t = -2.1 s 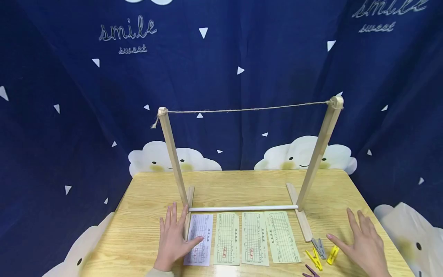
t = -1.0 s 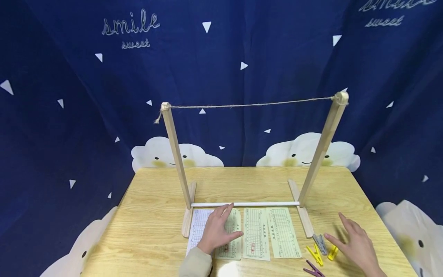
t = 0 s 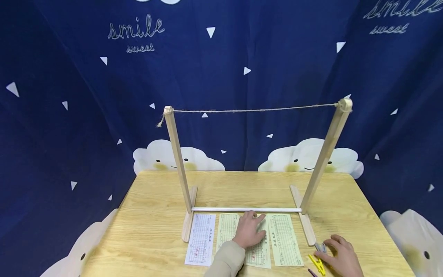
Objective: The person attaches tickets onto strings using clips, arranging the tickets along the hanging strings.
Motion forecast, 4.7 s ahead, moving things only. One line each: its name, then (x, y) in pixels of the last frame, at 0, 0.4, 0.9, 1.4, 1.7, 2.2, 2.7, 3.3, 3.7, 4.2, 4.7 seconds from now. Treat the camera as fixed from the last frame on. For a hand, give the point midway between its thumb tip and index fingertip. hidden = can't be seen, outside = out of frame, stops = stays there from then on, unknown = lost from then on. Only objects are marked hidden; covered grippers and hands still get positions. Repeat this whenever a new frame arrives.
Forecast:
gray plastic clip: (320, 249) (320, 249) (321, 251) (323, 249) (323, 248) (325, 246) (326, 245) (326, 247) (326, 248) (327, 243) (330, 238)
left hand: (267, 223) (274, 228) (275, 231) (273, 227) (273, 230) (272, 232) (281, 227) (283, 228) (283, 229) (284, 223) (279, 229)
right hand: (321, 248) (320, 249) (319, 249) (319, 248) (320, 247) (325, 241) (328, 237) (329, 236) (330, 236) (331, 234) (333, 228)

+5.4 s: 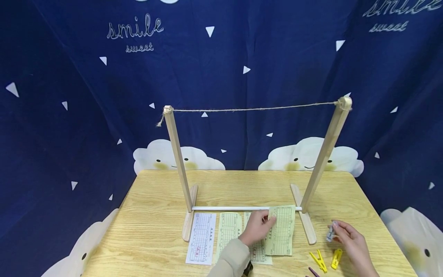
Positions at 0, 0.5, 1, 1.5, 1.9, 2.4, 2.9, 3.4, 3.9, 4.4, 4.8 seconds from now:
pale green ticket: (280, 231) (276, 225) (273, 220) (270, 216) (265, 211) (257, 203) (250, 197) (244, 191) (234, 184) (224, 174) (216, 165)
gray plastic clip: (331, 232) (331, 227) (332, 219) (328, 208) (326, 200) (320, 189) (311, 179) (305, 169) (300, 159) (288, 146) (278, 137)
left hand: (275, 221) (267, 215) (263, 210) (263, 203) (260, 197) (252, 191) (244, 185) (234, 182) (223, 176) (214, 167) (204, 159)
right hand: (334, 221) (333, 217) (335, 212) (330, 203) (328, 195) (324, 185) (313, 176) (307, 166) (304, 156) (291, 142) (280, 132)

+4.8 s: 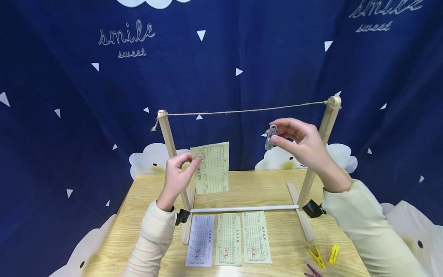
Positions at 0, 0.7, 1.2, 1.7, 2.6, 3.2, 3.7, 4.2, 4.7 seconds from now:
pale green ticket: (211, 167) (196, 161) (191, 152) (189, 149) stops
gray plastic clip: (271, 137) (246, 121) (229, 109) (211, 103) (186, 97) (185, 103) (183, 112) stops
left hand: (200, 162) (186, 143) (177, 137) (174, 133) (173, 132) (175, 131) (174, 130) (175, 131) (176, 133)
right hand: (273, 133) (248, 116) (229, 104) (210, 97) (185, 89) (183, 93) (179, 103) (181, 102) (197, 103)

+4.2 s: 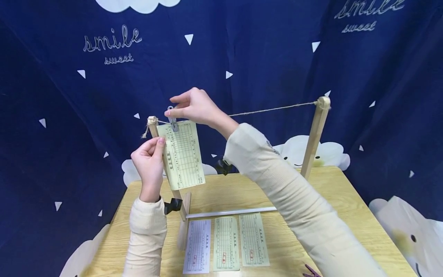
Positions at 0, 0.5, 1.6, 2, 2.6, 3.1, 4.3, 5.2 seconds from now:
left hand: (166, 137) (167, 139) (168, 167) (186, 178) (206, 188) (216, 196) (231, 212) (235, 220)
right hand: (171, 108) (186, 108) (236, 146) (253, 157) (266, 173) (274, 187) (296, 215) (302, 239)

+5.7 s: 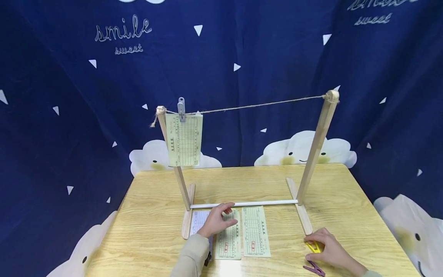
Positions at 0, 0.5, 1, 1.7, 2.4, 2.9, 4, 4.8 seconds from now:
yellow plastic clip: (314, 247) (314, 247) (314, 247) (312, 246) (313, 248) (311, 245) (309, 241) (308, 238)
left hand: (238, 212) (239, 213) (241, 212) (246, 214) (248, 217) (246, 221) stops
right hand: (306, 248) (305, 250) (301, 244) (306, 246) (309, 249) (305, 247) (304, 241) (305, 237)

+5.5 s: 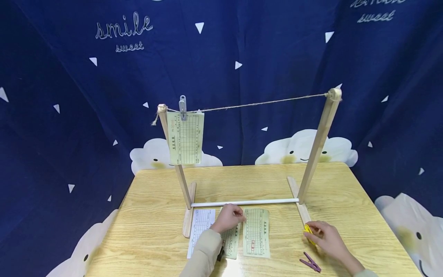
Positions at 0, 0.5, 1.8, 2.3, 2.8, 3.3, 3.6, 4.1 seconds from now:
pale green ticket with red stamp: (256, 232) (256, 231) (257, 219) (255, 213) (254, 209) (253, 203) (252, 200) (249, 195)
yellow plastic clip: (309, 233) (308, 229) (304, 221) (304, 215) (302, 209) (299, 202) (297, 198) (294, 189)
left hand: (246, 219) (246, 219) (246, 210) (244, 205) (242, 201) (240, 196) (239, 192) (236, 189)
right hand: (306, 229) (307, 225) (304, 216) (303, 211) (303, 205) (299, 198) (297, 194) (295, 185)

